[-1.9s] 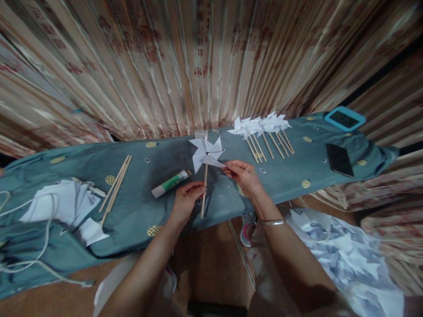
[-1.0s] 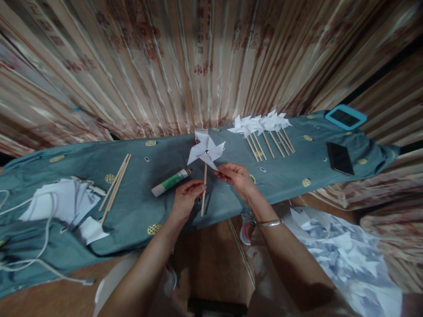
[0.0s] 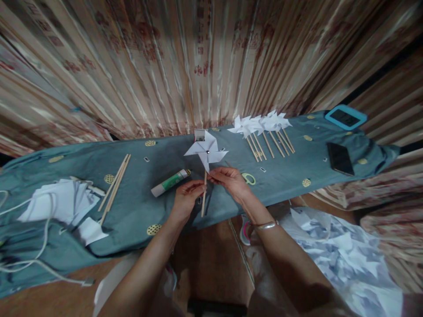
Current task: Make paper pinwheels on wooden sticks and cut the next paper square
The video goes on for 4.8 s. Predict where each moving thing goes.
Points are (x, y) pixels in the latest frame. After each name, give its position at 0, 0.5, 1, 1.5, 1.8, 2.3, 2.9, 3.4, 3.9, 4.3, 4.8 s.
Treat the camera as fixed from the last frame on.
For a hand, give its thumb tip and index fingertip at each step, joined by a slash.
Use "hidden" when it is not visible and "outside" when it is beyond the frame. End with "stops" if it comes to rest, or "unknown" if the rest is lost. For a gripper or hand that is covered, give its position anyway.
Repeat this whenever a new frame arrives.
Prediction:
white paper pinwheel on wooden stick: (207, 157) (210, 159) (213, 162) (210, 160) (209, 160) (207, 159) (207, 158) (207, 159) (207, 158) (207, 158) (216, 157)
left hand: (210, 186)/(205, 185) (211, 189)/(207, 188) (213, 192)/(210, 191) (211, 189)/(208, 189) (210, 188)/(206, 187) (209, 187)/(205, 186) (209, 187)/(205, 185) (209, 187)/(206, 186) (209, 187)/(206, 186) (210, 187)/(205, 185) (219, 191)/(212, 186)
right hand: (209, 173)/(209, 175) (228, 157)/(228, 157) (229, 157)/(231, 158) (225, 160)/(228, 161) (223, 163)/(225, 163) (218, 166)/(220, 166) (215, 168)/(216, 170) (212, 171)/(213, 172) (214, 169)/(215, 172) (216, 170)/(216, 173) (227, 174)/(223, 177)

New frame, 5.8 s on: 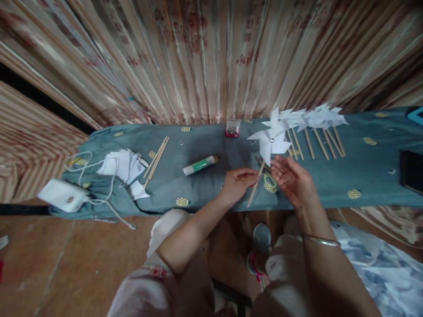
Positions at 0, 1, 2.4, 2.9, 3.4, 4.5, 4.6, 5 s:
white paper pinwheel on wooden stick: (269, 145) (245, 148) (246, 145) (246, 145) (247, 146) (244, 144) stops
left hand: (262, 178)/(256, 177) (241, 176)/(239, 175) (242, 170)/(239, 169) stops
right hand: (284, 158)/(276, 160) (282, 133)/(266, 140) (274, 136)/(263, 142) (264, 144)/(265, 147) (265, 144)/(267, 148) (260, 148)/(260, 152) (260, 148)/(259, 152) (255, 150)/(253, 156)

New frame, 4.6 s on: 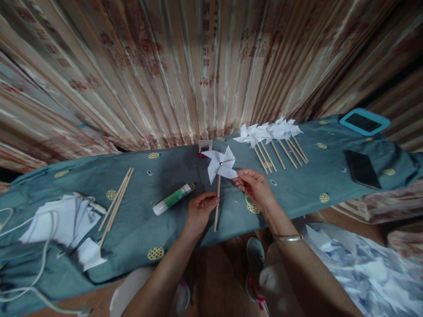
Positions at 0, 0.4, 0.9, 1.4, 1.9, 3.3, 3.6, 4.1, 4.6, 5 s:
white paper pinwheel on wooden stick: (220, 168) (219, 168) (220, 168) (222, 168) (218, 167) (257, 141) (244, 142) (238, 139) (226, 150) (220, 158)
left hand: (221, 199)/(218, 196) (220, 198)/(218, 195) (220, 197)/(218, 195) (222, 198)/(219, 195) (220, 197)/(218, 194) (222, 201)/(222, 197) (223, 202)/(222, 198) (231, 199)/(230, 194) (240, 190)/(240, 191) (238, 191)/(237, 195)
right hand: (237, 173)/(237, 175) (232, 176)/(232, 180) (228, 181)/(227, 184) (223, 182)/(223, 186) (215, 186)/(219, 192) (260, 162)/(259, 165) (251, 157)/(251, 158) (241, 155)/(242, 159) (229, 172)/(230, 175) (226, 176)/(230, 181)

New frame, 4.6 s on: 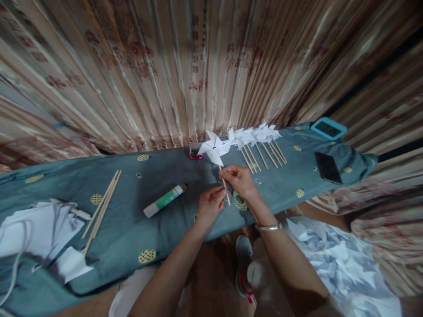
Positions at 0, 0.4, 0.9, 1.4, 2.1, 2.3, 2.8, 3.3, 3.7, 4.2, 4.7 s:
white paper pinwheel on wooden stick: (215, 152) (211, 159) (205, 164) (204, 163) stops
left hand: (229, 189)/(229, 190) (228, 190)/(226, 194) (219, 195)/(216, 201) (219, 194)/(215, 199) stops
right hand: (219, 172)/(220, 176) (217, 176)/(220, 182) (248, 164)/(249, 164) (247, 162)/(246, 165) (254, 160)/(255, 163) (255, 161)/(257, 163) (259, 160)/(260, 162) (253, 161)/(253, 162) (249, 160)/(251, 162) (249, 161)/(249, 164) (216, 174)/(215, 181)

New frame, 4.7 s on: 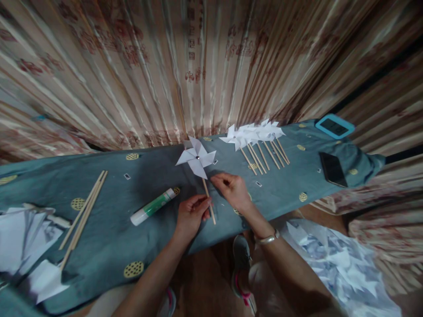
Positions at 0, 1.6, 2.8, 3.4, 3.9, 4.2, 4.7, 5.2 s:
white paper pinwheel on wooden stick: (199, 163) (231, 142) (230, 147) stops
right hand: (213, 177)/(212, 184) (237, 158)/(239, 160) (200, 209)/(197, 210) stops

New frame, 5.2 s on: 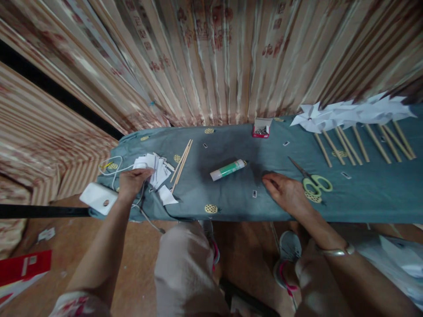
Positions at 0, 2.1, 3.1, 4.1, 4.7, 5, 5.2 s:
white paper square: (143, 166) (141, 166) (276, 195) (265, 188) stops
left hand: (154, 171)/(152, 172) (135, 173)/(136, 173) (258, 209)/(263, 206) (263, 217)/(274, 203) (263, 219)/(273, 200) (264, 219)/(269, 197) (262, 219)/(269, 199)
right hand: (266, 181)/(261, 181) (265, 181)/(261, 181) (292, 204)/(289, 204) (272, 186)/(270, 188) stops

